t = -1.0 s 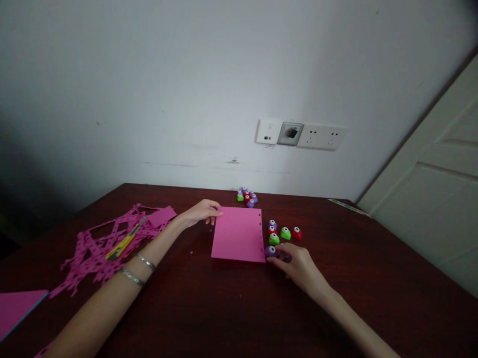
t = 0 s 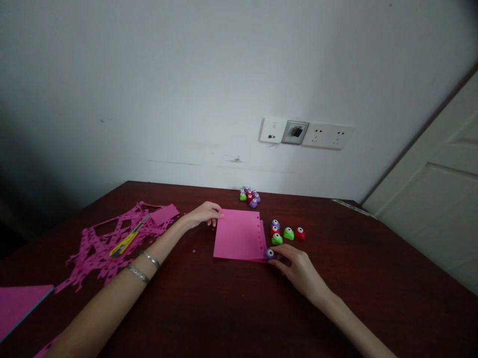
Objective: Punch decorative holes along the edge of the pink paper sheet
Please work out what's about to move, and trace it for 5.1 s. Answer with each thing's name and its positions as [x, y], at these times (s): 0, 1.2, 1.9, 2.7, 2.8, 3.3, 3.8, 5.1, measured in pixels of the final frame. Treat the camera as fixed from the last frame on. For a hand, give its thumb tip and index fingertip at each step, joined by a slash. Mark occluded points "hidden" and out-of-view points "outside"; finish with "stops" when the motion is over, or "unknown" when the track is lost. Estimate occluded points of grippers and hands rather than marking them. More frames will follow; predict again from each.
left hand: [225, 216]/[224, 218] [226, 216]/[224, 217] [227, 219]/[224, 221] [239, 237]/[236, 229] [239, 243]/[237, 229] [240, 242]/[243, 229] [240, 242]/[243, 228] [271, 248]/[258, 261]
right hand: [272, 260]/[268, 253] [272, 261]/[267, 253] [270, 260]/[265, 254] [274, 262]/[268, 251] [273, 263]/[267, 251] [272, 262]/[266, 256] [271, 263]/[265, 255] [264, 253]/[279, 269]

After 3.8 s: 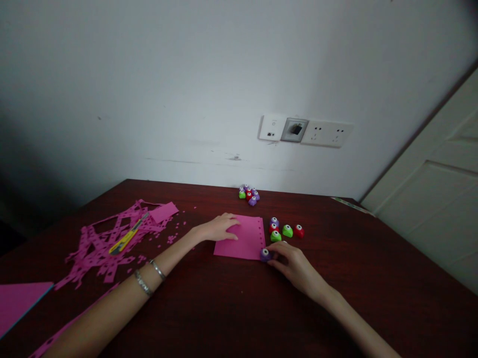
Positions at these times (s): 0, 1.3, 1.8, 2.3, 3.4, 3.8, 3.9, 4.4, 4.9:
purple craft punch: [265, 255] [266, 257] [266, 258] [265, 257] [265, 256] [266, 257] [269, 257] [297, 251] [298, 249]
left hand: [239, 239]/[242, 225] [270, 245]/[257, 258] [275, 257]/[256, 263] [276, 258]/[257, 262] [247, 247]/[246, 237] stops
right hand: [270, 260]/[263, 252] [262, 250]/[277, 266] [265, 257]/[276, 267] [265, 257]/[275, 266] [272, 264]/[264, 254] [272, 262]/[267, 256] [274, 262]/[270, 257] [300, 257]/[299, 253] [299, 254]/[301, 249]

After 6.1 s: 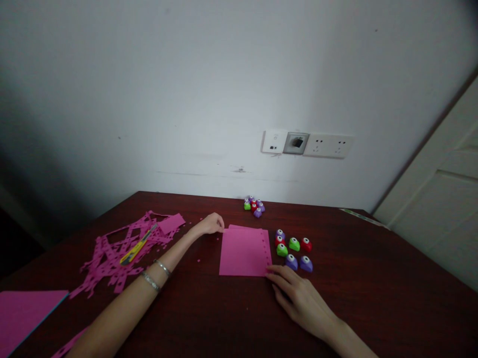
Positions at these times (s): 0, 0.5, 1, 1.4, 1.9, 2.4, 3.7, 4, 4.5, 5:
green craft punch: [247, 206] [247, 206] [248, 204] [248, 204] [248, 201] [252, 229] [269, 268] [278, 279] stops
left hand: [225, 232]/[224, 232] [230, 225]/[230, 224] [248, 207]/[245, 204] [248, 209]/[245, 208] [248, 205]/[244, 204] [249, 234]/[250, 226] [253, 263]/[257, 253] [230, 231]/[229, 227] [232, 237]/[229, 229] [232, 236]/[230, 227]
right hand: [279, 288]/[264, 278] [282, 284]/[272, 285] [283, 281]/[276, 286] [284, 281]/[276, 285] [285, 281]/[276, 285] [286, 282]/[278, 285] [271, 275]/[271, 271] [279, 284]/[282, 286] stops

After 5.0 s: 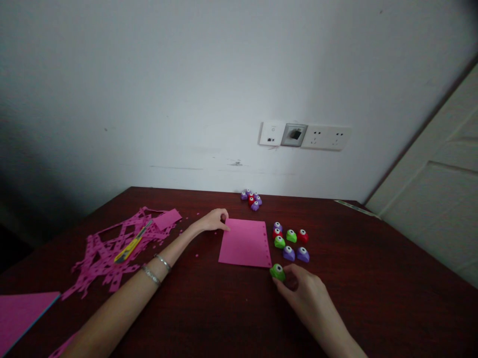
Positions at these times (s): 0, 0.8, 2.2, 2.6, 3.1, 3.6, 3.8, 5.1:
pink paper sheet with punched edge: [246, 242] [244, 232] [247, 234] [245, 235] [242, 238] [243, 242] stops
green craft punch: [277, 272] [286, 262] [282, 262] [274, 259] [264, 256] [265, 258] stops
left hand: [230, 231]/[227, 222] [226, 215]/[224, 215] [230, 216]/[227, 217] [228, 218]/[225, 219] [226, 222]/[224, 223] [242, 237]/[241, 220] [246, 256]/[247, 228] [265, 241]/[254, 255]
right hand: [279, 278]/[280, 279] [285, 266]/[290, 269] [281, 265]/[284, 268] [273, 263]/[275, 265] [264, 259]/[269, 264] [271, 264]/[270, 255] [268, 267]/[265, 261] [261, 253]/[276, 267]

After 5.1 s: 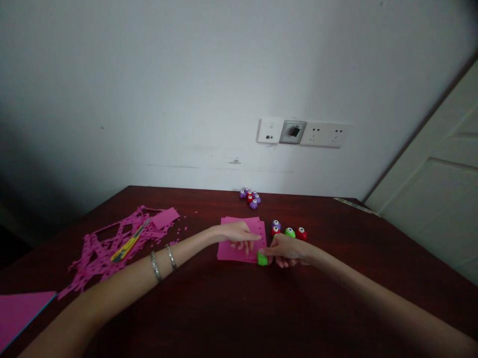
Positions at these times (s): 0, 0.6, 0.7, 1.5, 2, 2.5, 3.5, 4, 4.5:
green craft punch: [262, 259] [263, 258] [263, 257] [263, 260] [263, 258] [263, 258] [315, 248] [314, 251] [313, 252]
left hand: [263, 239]/[252, 252] [271, 258]/[254, 261] [270, 257]/[254, 261] [269, 255]/[255, 253] [249, 249]/[249, 241] stops
right hand: [259, 251]/[274, 265] [264, 258]/[271, 264] [262, 259]/[271, 263] [263, 255]/[272, 262] [262, 261]/[275, 268] [261, 261]/[270, 264] [310, 252]/[321, 261] [311, 255]/[319, 262] [303, 253]/[315, 266]

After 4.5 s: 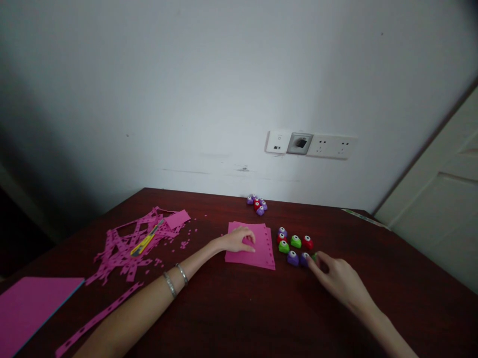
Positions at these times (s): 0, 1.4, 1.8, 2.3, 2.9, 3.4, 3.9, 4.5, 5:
purple craft punch: [249, 200] [250, 199] [249, 197] [248, 205] [252, 241] [259, 253] [262, 259] [269, 267] [269, 269]
left hand: [256, 253]/[254, 246] [252, 203]/[249, 203] [252, 201]/[249, 201] [248, 210]/[249, 206] [253, 250]/[257, 243] [260, 260]/[264, 258] [256, 258]/[266, 248] [232, 234]/[230, 223] [233, 232]/[229, 229]
right hand: [308, 259]/[320, 273] [283, 287]/[285, 300] [282, 285]/[285, 299] [282, 284]/[287, 297] [279, 276]/[279, 280] [264, 263]/[266, 259] [262, 264]/[264, 272] [269, 272]/[274, 284] [269, 274]/[273, 284]

